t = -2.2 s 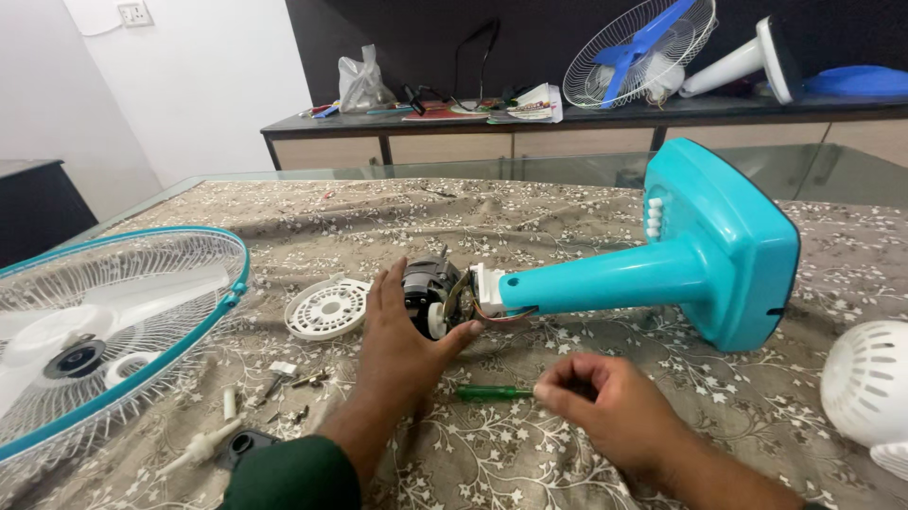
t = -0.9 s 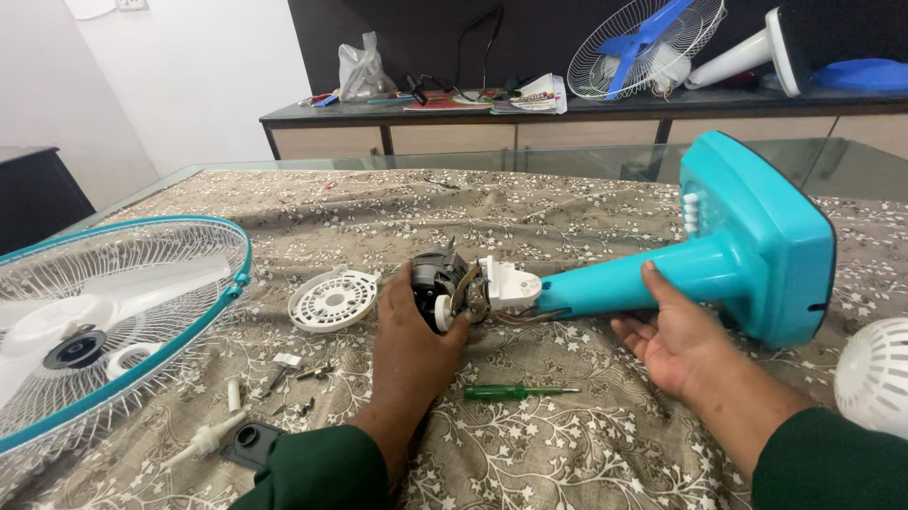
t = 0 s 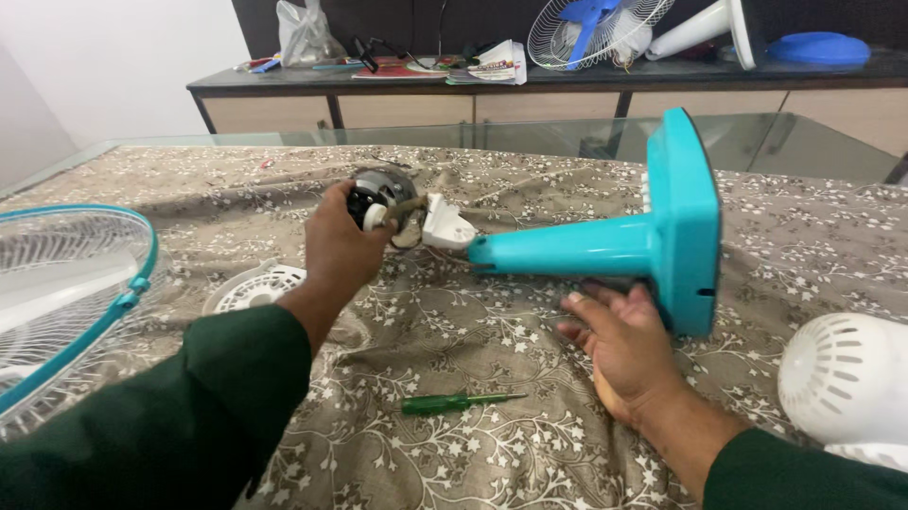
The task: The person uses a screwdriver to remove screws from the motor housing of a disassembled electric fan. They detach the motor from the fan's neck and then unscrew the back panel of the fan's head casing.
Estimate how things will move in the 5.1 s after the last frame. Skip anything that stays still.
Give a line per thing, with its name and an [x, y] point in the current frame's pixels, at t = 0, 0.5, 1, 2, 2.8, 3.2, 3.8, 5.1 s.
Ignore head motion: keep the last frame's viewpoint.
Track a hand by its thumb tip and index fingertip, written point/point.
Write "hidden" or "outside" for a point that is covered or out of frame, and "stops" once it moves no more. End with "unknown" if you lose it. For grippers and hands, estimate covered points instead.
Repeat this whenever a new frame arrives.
teal fan stand with black base plate: [645, 234] [613, 218] [613, 218] [591, 233] [562, 256] [555, 251] [569, 259] [581, 263]
green screwdriver: [451, 402] [451, 402] [451, 402] [462, 386] [522, 358] [529, 346] [537, 344] [522, 411]
left hand: [392, 222]/[353, 188] [398, 204]/[361, 181] [425, 204]/[382, 152] [500, 196]/[501, 167] [473, 354]/[433, 307] [493, 417]/[438, 332] [468, 314]/[426, 273] [483, 355]/[454, 277]
right hand: [574, 296]/[592, 273] [571, 308]/[564, 300] [552, 308]/[551, 302] [504, 387]/[517, 379] [553, 341]/[553, 322] [542, 316]/[536, 311] [517, 378]/[525, 352] [513, 376]/[490, 408]

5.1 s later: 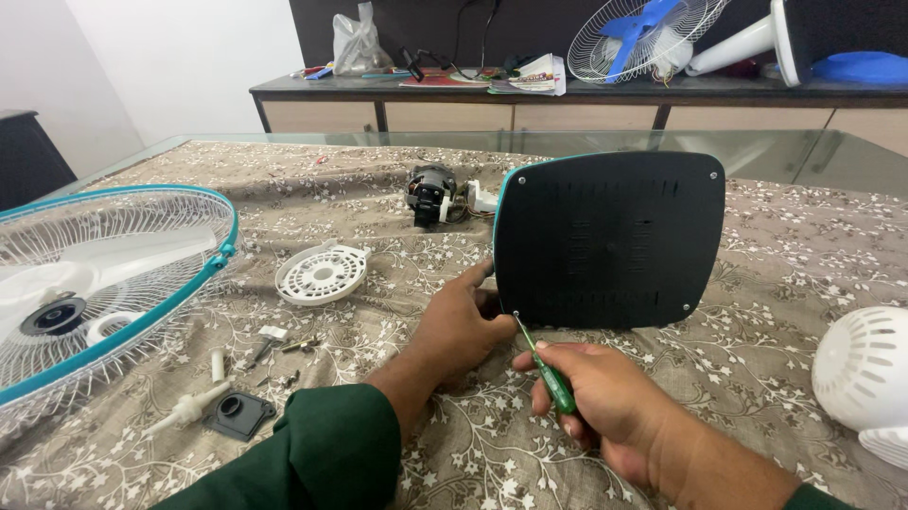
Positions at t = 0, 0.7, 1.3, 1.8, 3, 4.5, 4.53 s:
green screwdriver: [548, 373] [531, 327] [542, 337] [547, 360] [530, 375] [514, 368] [514, 368]
left hand: [514, 324]/[490, 258] [513, 320]/[498, 265] [514, 320]/[496, 265] [510, 317]/[501, 257] [513, 314]/[501, 275] [509, 318]/[499, 263] [509, 318]/[497, 265]
right hand: [541, 341]/[519, 370] [533, 334]/[529, 343] [541, 353]/[550, 349] [544, 333]/[519, 354] [510, 332]/[522, 361] [517, 347]/[512, 361] [516, 346]/[514, 362]

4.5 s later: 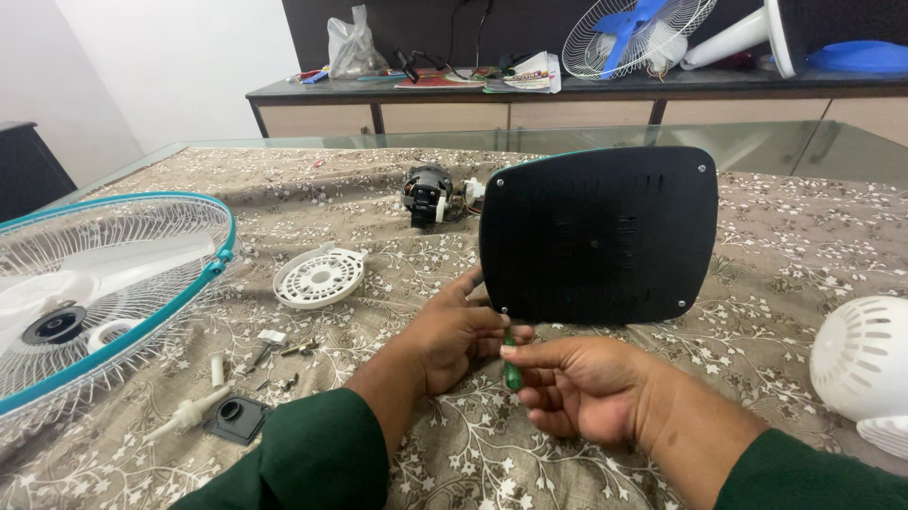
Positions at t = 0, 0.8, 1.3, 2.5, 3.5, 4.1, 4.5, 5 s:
green screwdriver: [511, 368] [505, 369] [521, 370] [761, 247] [718, 260] stops
small silver screw: [504, 309] [504, 309] [501, 306] [497, 308] [494, 312] [494, 309] [495, 307] [437, 328]
left hand: [505, 318]/[493, 265] [505, 319]/[488, 265] [510, 316]/[487, 263] [500, 315]/[480, 288] [502, 314]/[500, 306] [501, 316]/[494, 302] [498, 320]/[492, 302] [496, 305]/[475, 325]
right hand: [513, 346]/[511, 362] [501, 347]/[508, 375] [509, 344]/[509, 366] [687, 245]/[724, 266] [649, 276]/[698, 290] stops

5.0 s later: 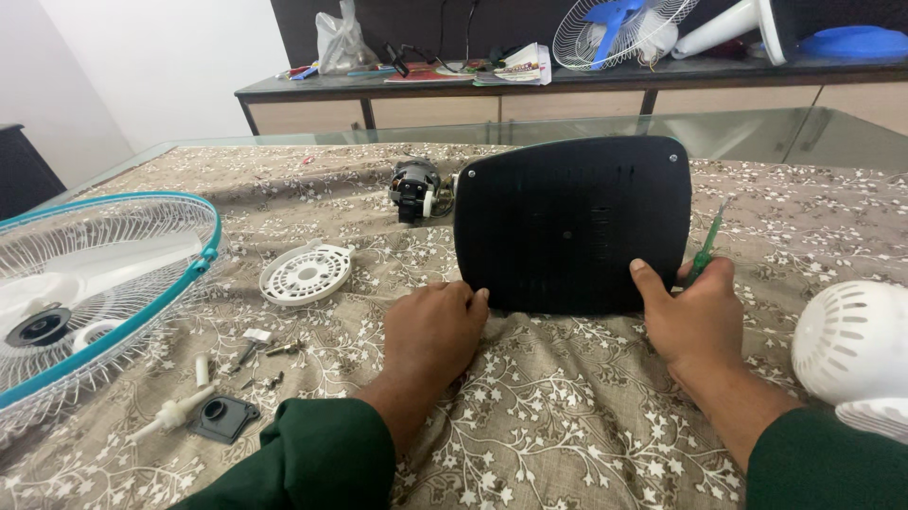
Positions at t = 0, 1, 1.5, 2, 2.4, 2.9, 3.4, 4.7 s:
teal fan stand with black base plate: [572, 227] [577, 228] [570, 230] [575, 223] [590, 223] [599, 212] [594, 205] [600, 215]
green screwdriver: [705, 248] [710, 254] [719, 249] [601, 257] [561, 219] [526, 226] [521, 219] [515, 225]
small silver screw: [426, 320] [308, 364] hidden hidden hidden hidden hidden hidden
left hand: [485, 297]/[465, 317] [311, 378]/[312, 359] [380, 314]/[372, 300] [496, 237]/[480, 212] [517, 255]/[491, 221] [499, 188]/[508, 159] [495, 188]/[507, 162] [519, 171]/[517, 159]
right hand: [638, 267]/[688, 278] [640, 270]/[692, 281] [668, 248]/[700, 269] [601, 272]/[583, 284] [565, 224]/[558, 267] [533, 205]/[513, 236] [517, 197]/[497, 212] [498, 175]/[511, 203]

